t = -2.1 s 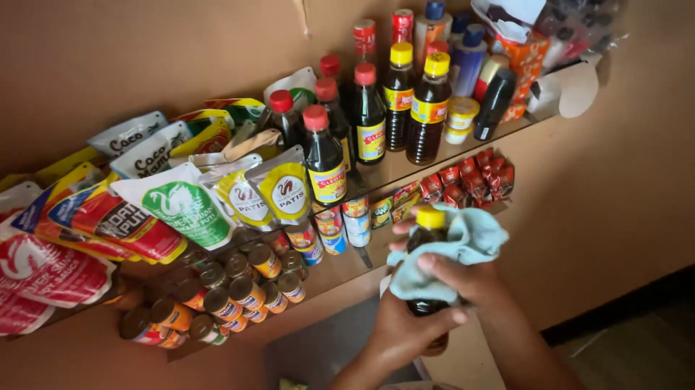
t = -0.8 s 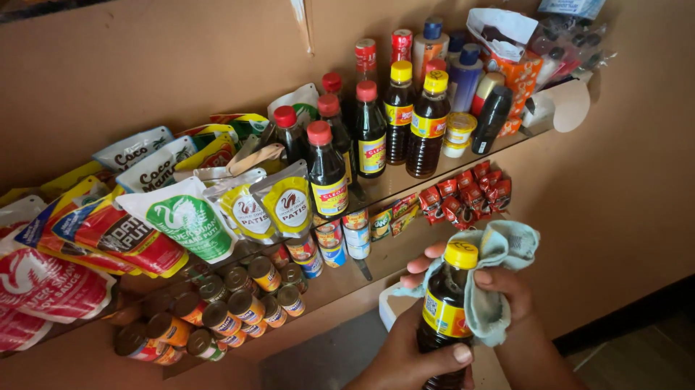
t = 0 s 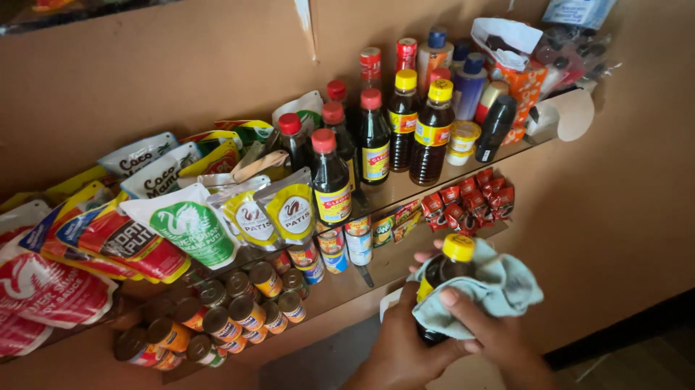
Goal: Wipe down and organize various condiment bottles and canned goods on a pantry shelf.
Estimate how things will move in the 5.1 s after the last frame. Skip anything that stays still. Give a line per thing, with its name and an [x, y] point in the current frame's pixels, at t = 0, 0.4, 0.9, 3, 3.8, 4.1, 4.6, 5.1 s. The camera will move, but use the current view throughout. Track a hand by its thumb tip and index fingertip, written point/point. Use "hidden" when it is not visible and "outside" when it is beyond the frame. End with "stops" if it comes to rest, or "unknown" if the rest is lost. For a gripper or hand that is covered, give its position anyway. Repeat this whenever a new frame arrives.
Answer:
dark sauce bottle with yellow cap: [440, 290] [454, 307] [464, 314] [438, 283] [391, 216] [374, 191] [374, 176] [371, 181]
light blue cloth: [486, 288] [495, 281] [510, 266] [466, 341] [380, 202] [390, 216] [383, 217] [452, 294]
left hand: [482, 346]/[449, 275] [483, 357]/[444, 294] [485, 367]/[443, 295] [463, 310]/[438, 269] [370, 151]/[361, 104] [358, 139]/[356, 109] [355, 160]/[372, 119] [369, 170]/[392, 125]
right hand: [453, 289]/[446, 243] [479, 264]/[475, 256] [486, 256]/[478, 254] [449, 369]/[454, 333] [362, 203]/[367, 166] [384, 212]/[385, 187] [369, 215]/[383, 193] [437, 288]/[443, 268]

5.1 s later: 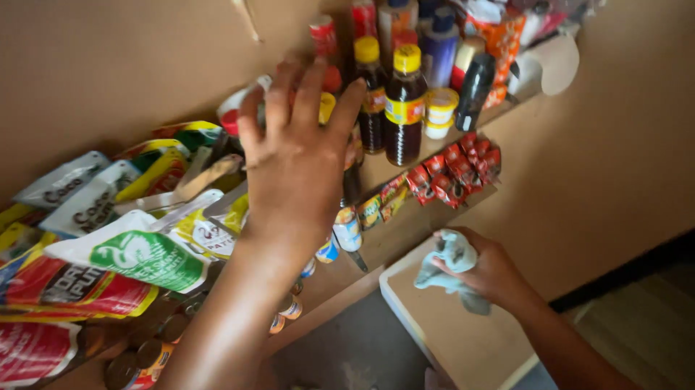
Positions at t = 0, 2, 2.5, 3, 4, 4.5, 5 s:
dark sauce bottle with yellow cap: hidden hidden [449, 299] [425, 302] [413, 286] [378, 270] [401, 269]
light blue cloth: [451, 266] [436, 292] [498, 278] [422, 274] [445, 257] [405, 247] [412, 347]
right hand: [435, 263]/[440, 240] [443, 303]/[446, 292] [481, 263]/[484, 246] [402, 270]/[416, 266] [445, 206]/[424, 213] [426, 274]/[419, 246] [444, 286]/[424, 263]

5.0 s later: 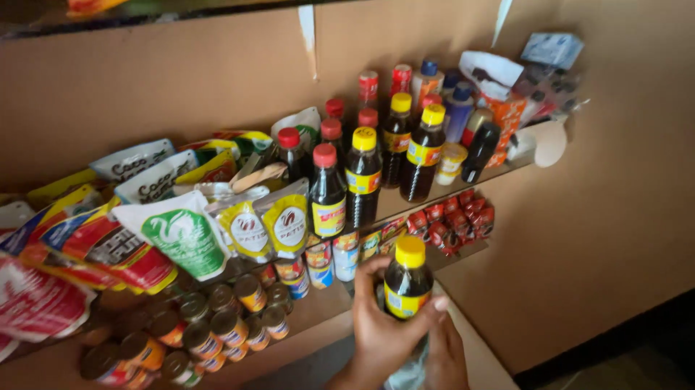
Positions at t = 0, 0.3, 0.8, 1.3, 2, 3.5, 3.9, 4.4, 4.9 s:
dark sauce bottle with yellow cap: [406, 292] [407, 287] [414, 285] [410, 285] [436, 315] [431, 326] [440, 330] [446, 349] [436, 316]
light blue cloth: [409, 368] [421, 368] [433, 362] [433, 280] [455, 246] [467, 314] [465, 296] [468, 293] [457, 275]
left hand: [440, 298]/[390, 260] [440, 298]/[392, 253] [436, 310]/[397, 246] [438, 309]/[390, 269] [457, 364]/[442, 335] [439, 378]/[422, 354] [444, 379]/[416, 352] outside [445, 355]/[413, 322]
right hand: [444, 313]/[425, 291] [433, 317]/[408, 307] [430, 315]/[419, 313] [451, 321]/[450, 271] [442, 288]/[438, 249] [475, 298]/[445, 277] [465, 294]/[449, 270] [489, 306]/[455, 275] [451, 277]/[451, 265]

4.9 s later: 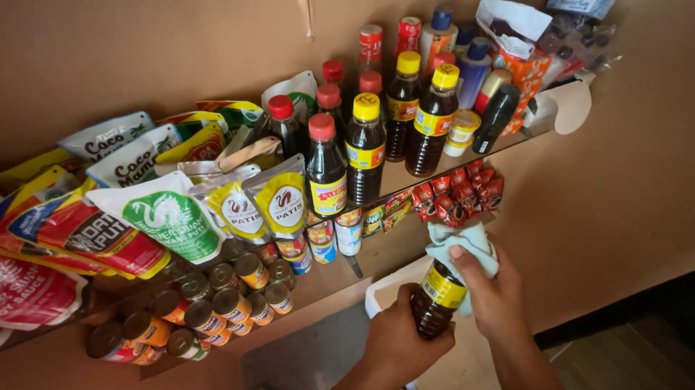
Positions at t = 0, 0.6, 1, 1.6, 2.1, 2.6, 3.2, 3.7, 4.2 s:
dark sauce bottle with yellow cap: [443, 290] [450, 302] [449, 313] [451, 301] [449, 300] [453, 320] [447, 322] [456, 332] [416, 298]
light blue cloth: [465, 247] [478, 272] [483, 278] [471, 271] [469, 279] [492, 307] [470, 298] [480, 306] [454, 295]
left hand: [453, 330]/[419, 296] [462, 356]/[449, 320] [450, 350]/[435, 310] [454, 333]/[437, 292] [456, 340]/[441, 296] [453, 359]/[446, 316] [457, 357]/[435, 322] [474, 365]/[469, 337] [449, 344]/[420, 296]
right hand: [459, 250]/[458, 236] [482, 279]/[454, 243] [501, 258]/[465, 258] [483, 250]/[460, 256] [470, 268]/[461, 255] [499, 294]/[470, 285] [466, 292]/[465, 269] [490, 280]/[459, 273] [452, 299]/[441, 269]

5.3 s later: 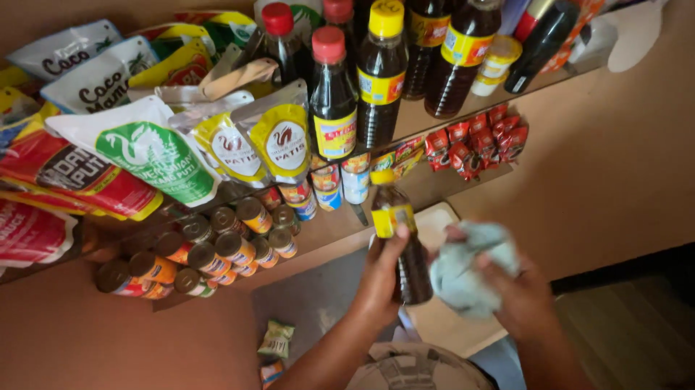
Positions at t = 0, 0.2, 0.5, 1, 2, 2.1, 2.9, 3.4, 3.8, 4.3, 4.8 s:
dark sauce bottle with yellow cap: [400, 238] [408, 236] [401, 237] [399, 242] [409, 242] [414, 246] [426, 260] [437, 261] [434, 258] [431, 253] [435, 262]
light blue cloth: [474, 269] [437, 286] [442, 282] [452, 284] [438, 281] [447, 274] [448, 240] [446, 249] [447, 241] [462, 244] [451, 242]
left hand: [405, 227]/[412, 225] [400, 218]/[430, 226] [399, 220]/[416, 225] [414, 233]/[417, 226] [429, 251]/[415, 228] [432, 254]/[418, 228] [444, 286]/[421, 258] [453, 292]/[431, 259] [443, 282]/[415, 251] [445, 282]/[422, 251] [438, 278]/[420, 240]
right hand: [476, 260]/[468, 226] [425, 295]/[446, 241] [447, 287]/[436, 247] [447, 283]/[442, 248] [434, 268]/[429, 259] [439, 264]/[431, 254] [446, 221]/[442, 210] [440, 240]/[448, 211] [445, 221]/[452, 205] [459, 222]/[447, 206] [461, 226]/[465, 199]

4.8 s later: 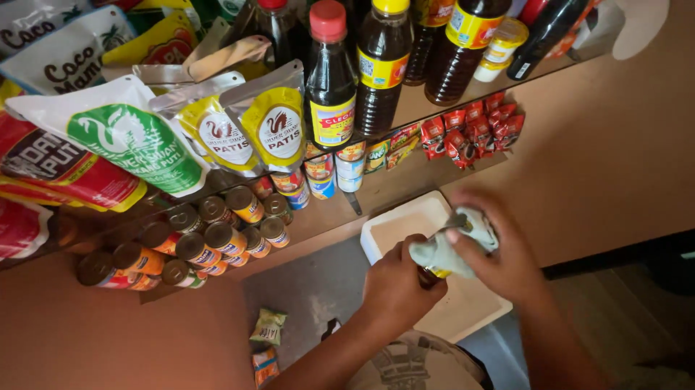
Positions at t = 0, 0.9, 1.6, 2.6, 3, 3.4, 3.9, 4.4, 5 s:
dark sauce bottle with yellow cap: [437, 265] [438, 249] [470, 280] [479, 264] [472, 255] [476, 230] [403, 264] [394, 267] [398, 298]
light blue cloth: [454, 245] [502, 212] [520, 228] [520, 247] [499, 241] [495, 243] [450, 254] [426, 289] [418, 316]
left hand: [439, 281]/[422, 242] [450, 278]/[425, 240] [473, 306]/[459, 262] [495, 328]/[477, 257] [484, 305]/[457, 237] [481, 306]/[430, 208] [409, 227]/[413, 233] [416, 228]/[409, 237] [432, 269]/[420, 271]
right hand: [465, 229]/[471, 201] [512, 218]/[511, 211] [532, 205]/[520, 217] [507, 234]/[502, 193] [470, 255]/[500, 189] [455, 256]/[464, 231] [438, 273]/[416, 248] [427, 268]/[418, 261] [425, 266]/[398, 271]

